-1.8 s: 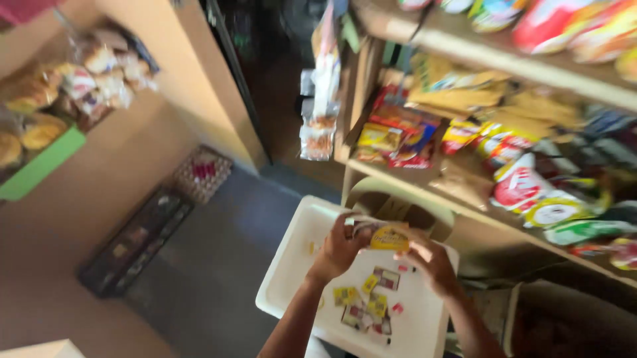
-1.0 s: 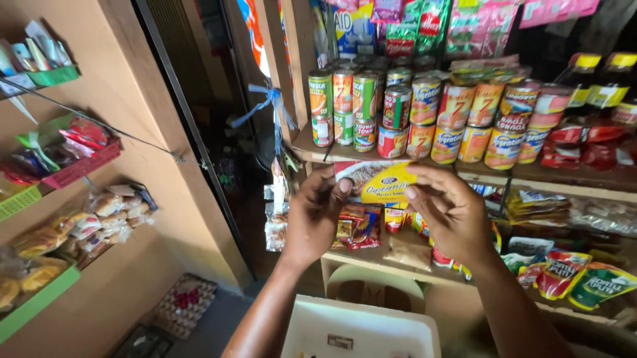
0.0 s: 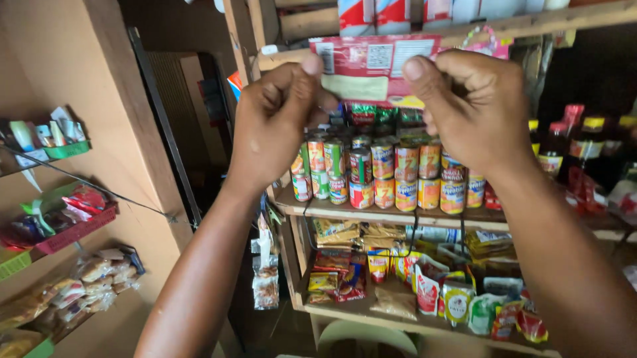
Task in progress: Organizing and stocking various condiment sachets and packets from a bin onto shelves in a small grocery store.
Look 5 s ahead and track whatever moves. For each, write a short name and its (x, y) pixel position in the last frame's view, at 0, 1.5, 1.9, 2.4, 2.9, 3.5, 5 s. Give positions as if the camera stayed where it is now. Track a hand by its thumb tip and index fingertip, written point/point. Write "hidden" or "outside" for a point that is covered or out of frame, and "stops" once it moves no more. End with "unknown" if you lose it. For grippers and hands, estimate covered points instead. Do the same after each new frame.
yellow and maroon oyster sauce sachet: (374, 71) (436, 135) hidden hidden hidden hidden hidden
left hand: (311, 67)/(327, 99) (422, 134)/(414, 128) (385, 259)/(387, 256) outside outside outside outside
right hand: (411, 70)/(424, 108) (450, 140)/(456, 127) (447, 233)/(445, 226) outside outside outside outside

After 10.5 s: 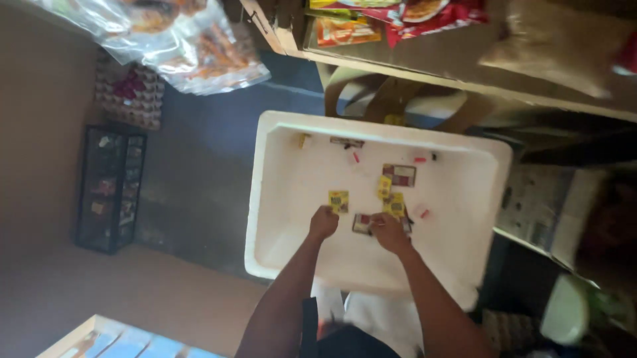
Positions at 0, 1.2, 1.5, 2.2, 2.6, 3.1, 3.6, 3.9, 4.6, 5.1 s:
yellow Magic Sarap seasoning sachet: (338, 201) (387, 206) hidden hidden hidden hidden hidden hidden hidden hidden
left hand: (337, 211)/(332, 205) (381, 223)/(368, 208) unknown
right hand: (369, 223)/(372, 219) (393, 220)/(391, 215) unknown

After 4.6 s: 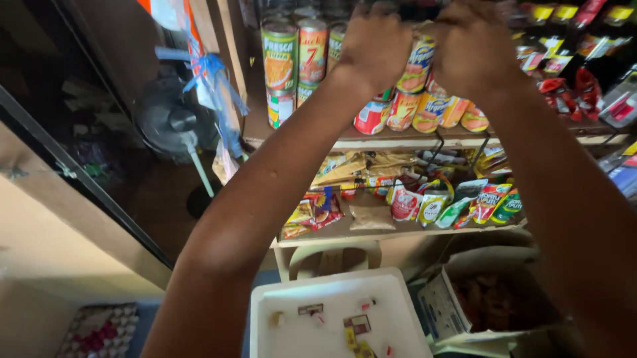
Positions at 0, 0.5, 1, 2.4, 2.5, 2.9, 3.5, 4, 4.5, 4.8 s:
small clear bottle with red label and black cap: hidden hidden hidden outside outside outside outside outside (363, 357) outside
left hand: (399, 45)/(395, 40) (403, 133)/(411, 116) (320, 320)/(316, 322) (325, 353)/(323, 352) (328, 353)/(324, 350) outside/(329, 351) (330, 357)/outside outside outside outside
right hand: (444, 51)/(429, 36) (465, 113)/(456, 104) (383, 324)/(379, 319) outside outside outside outside outside (377, 354)/(366, 341) outside/(373, 343)

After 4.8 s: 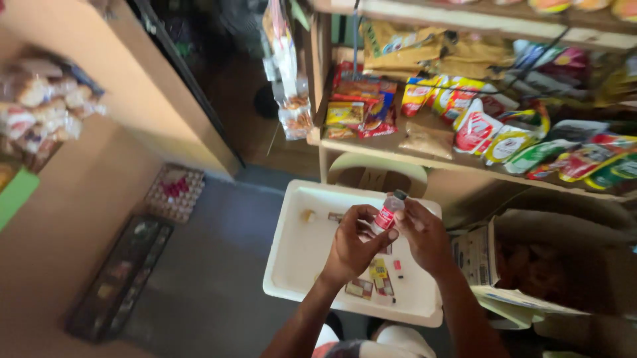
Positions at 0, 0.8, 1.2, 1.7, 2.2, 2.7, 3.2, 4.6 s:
small clear bottle with red label and black cap: (387, 213) (607, 123) hidden hidden hidden hidden hidden hidden
left hand: (394, 235)/(378, 217) (516, 202)/(521, 107) unknown
right hand: (398, 215)/(392, 200) outside unknown

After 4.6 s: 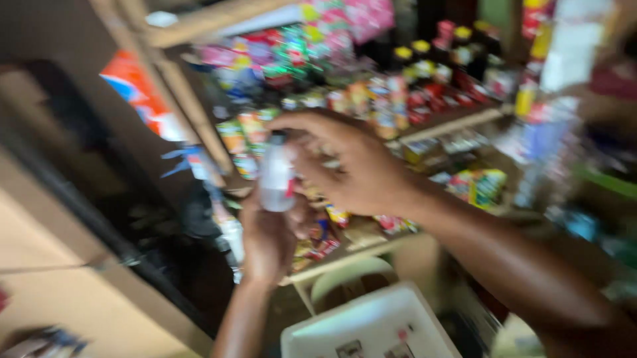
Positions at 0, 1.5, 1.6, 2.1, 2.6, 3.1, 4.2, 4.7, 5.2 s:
small clear bottle with red label and black cap: (278, 173) (515, 99) (524, 97) (551, 100) (548, 100) (546, 100) (521, 103) (517, 105) hidden
left hand: (265, 180)/(298, 188) (512, 123)/(509, 101) (520, 123)/(516, 101) (530, 122)/(525, 103) (531, 121)/(524, 107) (530, 109)/(517, 100) (516, 109)/(510, 100) (517, 115)/(507, 113) (481, 203)/(478, 198)
right hand: (291, 157)/(277, 123) (514, 106)/(530, 87) (521, 106)/(537, 87) (550, 107)/(565, 93) (541, 110)/(560, 99) (539, 110)/(561, 104) (518, 118)/(525, 118) (521, 123)/(529, 117) (492, 220)/(493, 217)

